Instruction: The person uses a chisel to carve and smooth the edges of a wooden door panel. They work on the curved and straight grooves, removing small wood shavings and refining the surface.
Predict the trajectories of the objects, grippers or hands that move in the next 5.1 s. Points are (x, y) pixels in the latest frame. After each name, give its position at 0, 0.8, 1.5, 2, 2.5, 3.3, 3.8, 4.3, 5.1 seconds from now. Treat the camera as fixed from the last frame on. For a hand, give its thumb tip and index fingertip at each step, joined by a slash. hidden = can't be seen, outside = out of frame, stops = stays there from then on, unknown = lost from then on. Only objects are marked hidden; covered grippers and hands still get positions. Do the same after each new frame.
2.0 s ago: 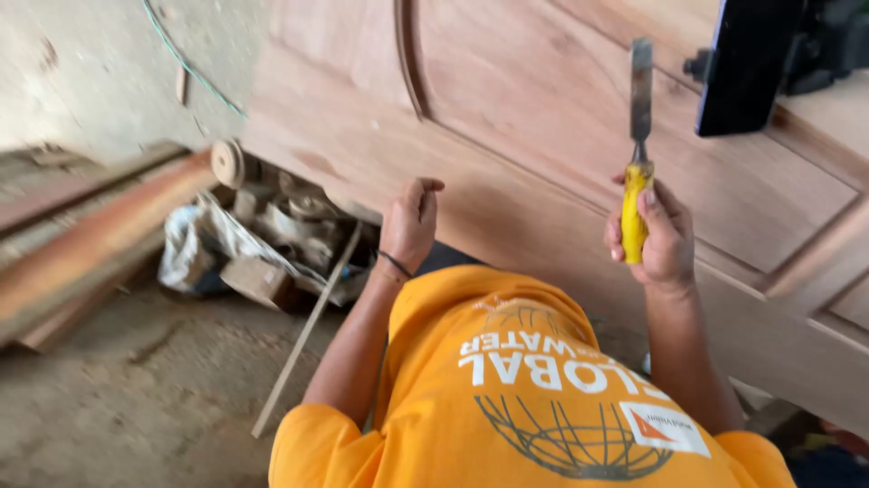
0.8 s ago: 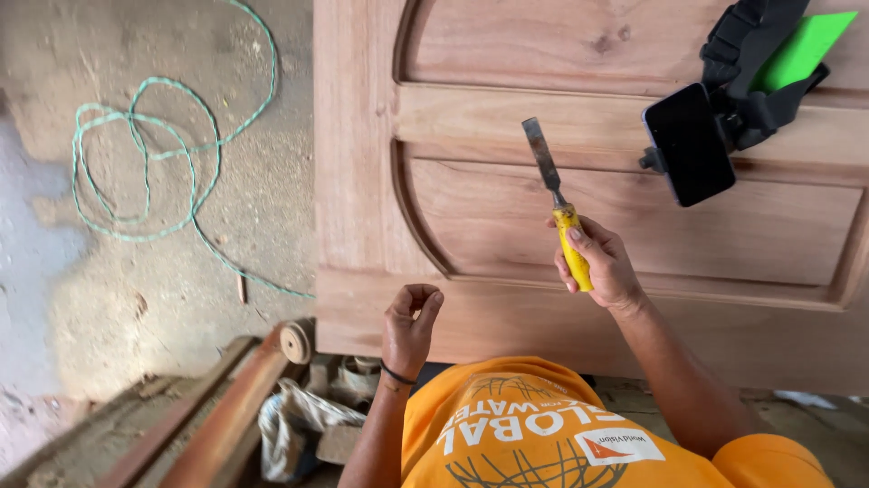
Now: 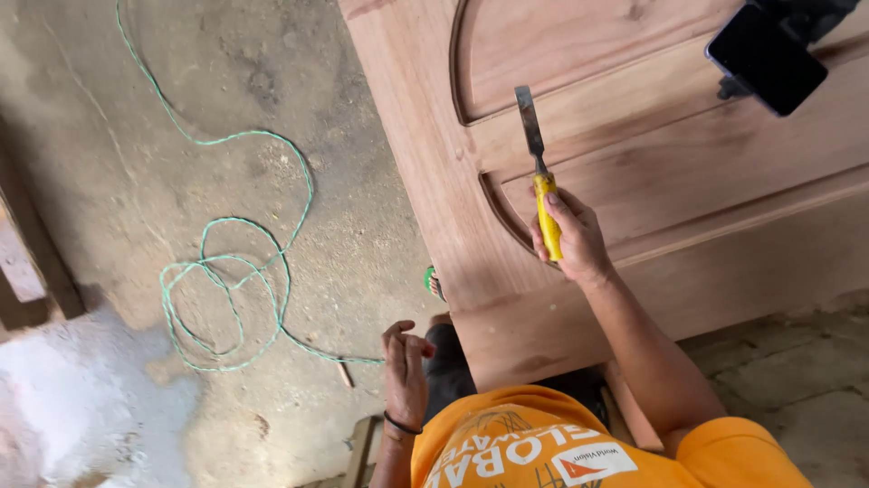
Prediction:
yellow-handled chisel: (542, 175) (493, 32) (516, 9) (521, 14) (542, 2) (547, 13) (515, 8) (516, 26) (511, 76)
left hand: (412, 340)/(430, 352) (277, 288)/(272, 264) (299, 217)/(295, 197) (316, 180)/(318, 175) (316, 171)/(319, 157) (330, 170)/(332, 161) (324, 172)/(329, 165) (327, 169)/(329, 161) (330, 181)/(341, 154)
right hand: (548, 197)/(529, 194) (485, 50)/(506, 25) (516, 25)/(518, 8) (520, 36)/(527, 13) (543, 32)/(549, 2) (546, 41)/(551, 12) (513, 26)/(520, 15) (515, 51)/(521, 30) (507, 99)/(520, 71)

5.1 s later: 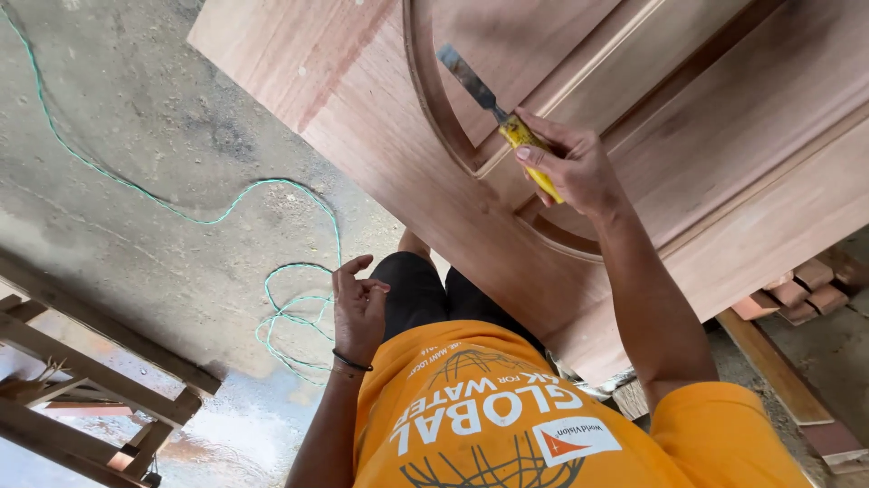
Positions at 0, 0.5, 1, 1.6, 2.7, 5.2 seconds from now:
yellow-handled chisel: (509, 123) (523, 152) (549, 158) (557, 168) (564, 191) outside
left hand: (373, 290)/(369, 262) (384, 289)/(393, 276) (406, 263)/(406, 285) (467, 141)/(425, 105) (500, 157)/(509, 122) (424, 3)/outside
right hand: (516, 154)/(516, 112) (529, 180)/(530, 140) (559, 196)/(557, 151) (569, 200)/(572, 156) (605, 231)/(570, 182) unknown

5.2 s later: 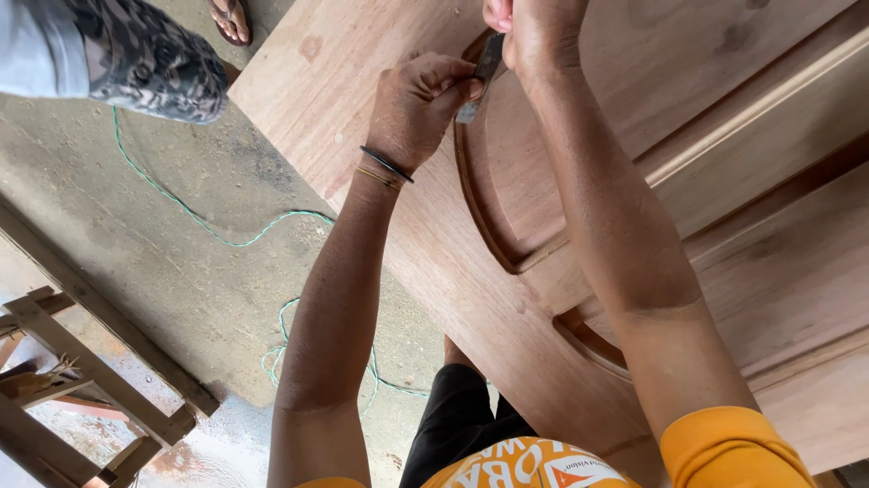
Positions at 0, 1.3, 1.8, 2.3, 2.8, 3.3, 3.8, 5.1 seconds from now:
yellow-handled chisel: (494, 43) (489, 48) (487, 42) (484, 80) (484, 112) (485, 121) (486, 144) (713, 142)
left hand: (473, 85)/(479, 80) (469, 86)/(478, 81) (468, 82)/(475, 79) (468, 118)/(471, 119) (470, 155)/(471, 157) (474, 159)/(476, 158) (480, 189)/(478, 194) (479, 193)/(479, 150)

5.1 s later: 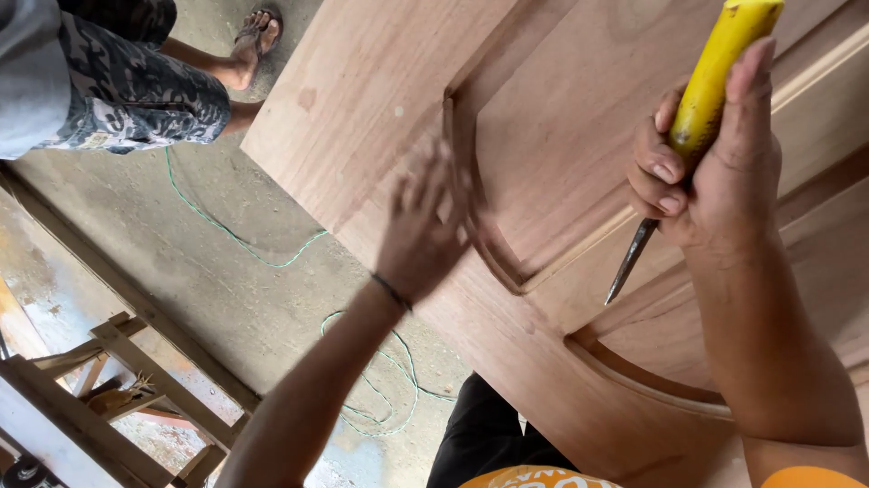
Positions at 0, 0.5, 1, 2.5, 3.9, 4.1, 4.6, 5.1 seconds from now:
yellow-handled chisel: (675, 169) (740, 205) (618, 309) (459, 72) outside outside outside outside
left hand: (473, 216)/(467, 175) (478, 248)/(472, 259) (323, 256)/(309, 277) outside outside outside outside unknown
right hand: (769, 52)/(668, 124) (858, 81)/(729, 156) (757, 214)/(634, 244) (347, 105)/(485, 40) outside outside outside outside

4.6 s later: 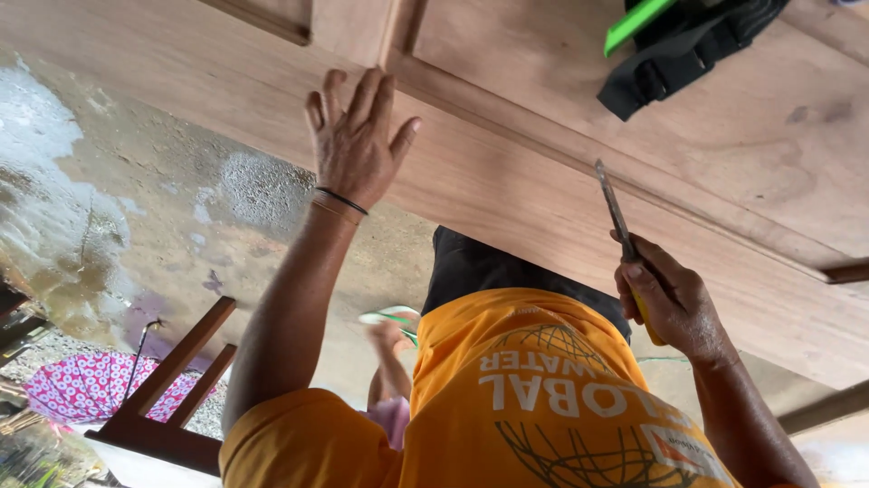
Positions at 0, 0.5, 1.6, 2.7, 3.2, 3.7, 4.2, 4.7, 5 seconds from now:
yellow-handled chisel: (631, 258) (585, 239) (484, 165) (411, 166) (388, 160) (371, 164) (356, 154) (298, 127) (277, 119)
left hand: (421, 121)/(388, 78) (346, 77)/(304, 39) (250, 19)/(256, 15) (306, 51)/(312, 68) (286, 2)/(280, 16) (292, 46)/(290, 42) (176, 6)/outside outside outside
right hand: (634, 266)/(615, 233) (588, 252)/(571, 213) (479, 177)/(481, 140) (402, 178)/(413, 141) (383, 178)/(398, 130) (362, 180)/(383, 136) (347, 169)/(362, 132) (289, 144)/(303, 107) (267, 135)/(282, 98)

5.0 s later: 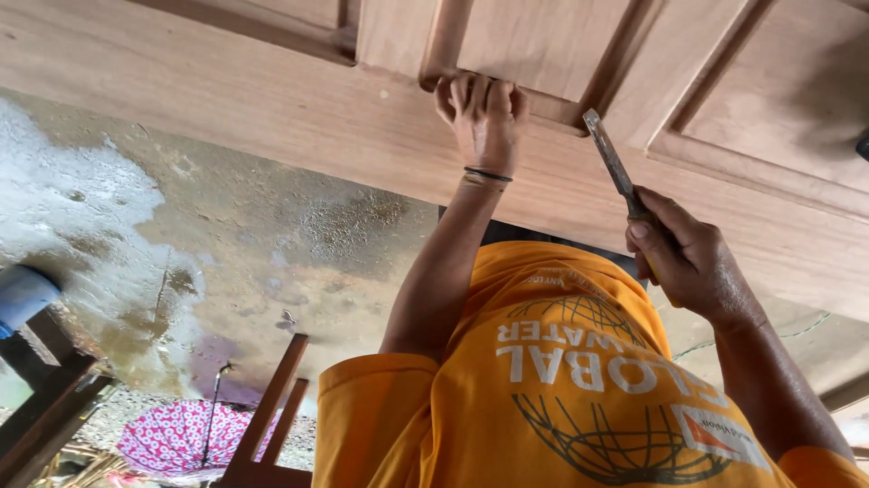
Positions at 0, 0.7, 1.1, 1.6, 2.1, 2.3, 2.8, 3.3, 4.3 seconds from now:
yellow-handled chisel: (638, 211) (670, 206) (620, 175) (440, 167) (380, 158) (355, 162) (349, 161) (375, 149) (389, 139)
left hand: (517, 90)/(509, 100) (254, 238)/(203, 202) (241, 79)/(256, 32) (254, 51)/(286, 46) (312, 79)/(336, 60) (272, 47)/(288, 37) (341, 98)/(346, 126) (356, 92)/(355, 115) (359, 89)/(356, 110)
right hand: (640, 228)/(629, 192) (672, 225)/(662, 179) (620, 192)/(610, 153) (437, 173)/(435, 166) (368, 163)/(377, 119) (342, 160)/(357, 125) (332, 157)/(350, 122) (357, 144)/(363, 110) (370, 134)/(370, 102)

